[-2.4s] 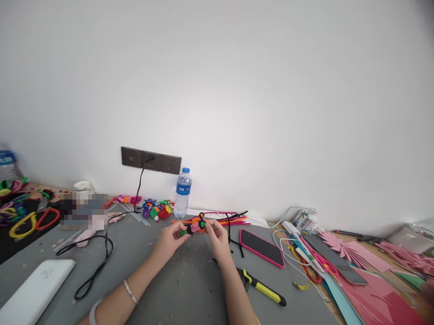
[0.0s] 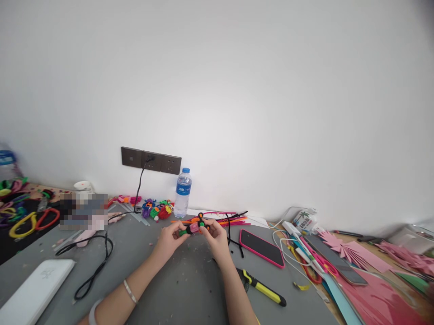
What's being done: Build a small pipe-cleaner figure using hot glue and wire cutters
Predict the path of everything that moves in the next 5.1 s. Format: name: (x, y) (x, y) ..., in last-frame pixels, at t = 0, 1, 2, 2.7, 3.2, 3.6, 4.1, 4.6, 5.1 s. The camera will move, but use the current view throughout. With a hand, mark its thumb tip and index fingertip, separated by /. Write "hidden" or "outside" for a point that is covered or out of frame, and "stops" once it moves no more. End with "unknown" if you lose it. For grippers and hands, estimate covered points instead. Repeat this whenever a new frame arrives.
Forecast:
colorful pipe-cleaner figure: (193, 227) (193, 227) (193, 221) (178, 217) (177, 216) (186, 214) (187, 216) (195, 225) (194, 225)
left hand: (188, 234)/(183, 234) (188, 234)/(182, 234) (190, 229)/(183, 230) (176, 215)/(176, 223) (175, 215)/(175, 226) (187, 224)/(184, 223) (190, 226)/(186, 225) (191, 230)/(188, 229) (188, 229)/(188, 227)
right hand: (201, 227)/(203, 225) (201, 228)/(202, 224) (199, 227)/(210, 208) (202, 225)/(210, 210) (200, 226)/(205, 213) (193, 229)/(192, 226) (191, 230)/(191, 226) (208, 221)/(208, 216) (205, 222)/(205, 225)

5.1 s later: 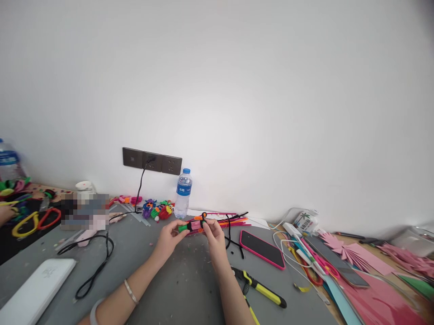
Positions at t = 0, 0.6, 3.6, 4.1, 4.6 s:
colorful pipe-cleaner figure: (195, 226) (194, 224) (196, 246) stops
pink hot glue gun: (96, 227) (96, 227) (218, 229) (225, 257) (221, 255)
left hand: (189, 230)/(188, 227) (190, 229)/(187, 229) (194, 247)/(192, 241) (190, 252)/(187, 247) (191, 252)/(188, 247)
right hand: (205, 223)/(206, 226) (227, 221)/(225, 218) (209, 243)/(209, 257) (218, 267)/(212, 266) (218, 262)/(211, 269)

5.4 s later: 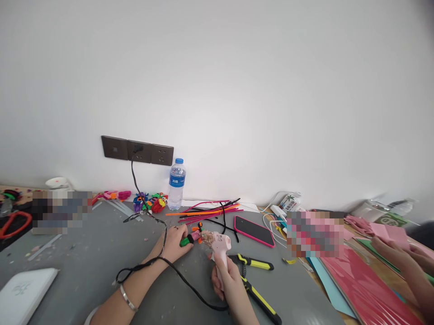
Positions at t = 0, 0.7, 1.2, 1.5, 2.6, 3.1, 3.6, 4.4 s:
pink hot glue gun: (219, 244) (221, 245) (221, 247) (218, 246) (214, 248) (234, 245) (76, 235) (97, 246)
right hand: (216, 252)/(209, 259) (219, 254)/(211, 261) (220, 257)/(213, 264) (216, 255)/(209, 262) (211, 257)/(208, 268) (236, 254)/(221, 248) (81, 272)/(103, 221) (200, 236)/(200, 242)

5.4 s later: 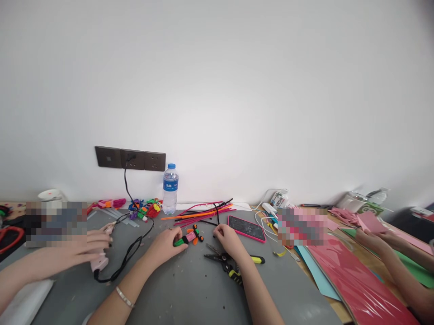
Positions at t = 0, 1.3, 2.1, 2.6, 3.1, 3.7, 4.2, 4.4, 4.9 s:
pink hot glue gun: (99, 252) (99, 252) (93, 246) (60, 249) (52, 251) (65, 251) stops
left hand: (185, 244)/(179, 243) (185, 245)/(179, 243) (108, 264)/(107, 259) (83, 255)/(80, 259) (106, 238)/(103, 240) (181, 245)/(179, 244) (186, 242)/(181, 245) stops
right hand: (216, 231)/(215, 235) (210, 227)/(210, 232) (208, 217)/(208, 223) (210, 217)/(210, 223) (207, 218)/(207, 224) (201, 224)/(202, 231) (198, 227)/(199, 234) stops

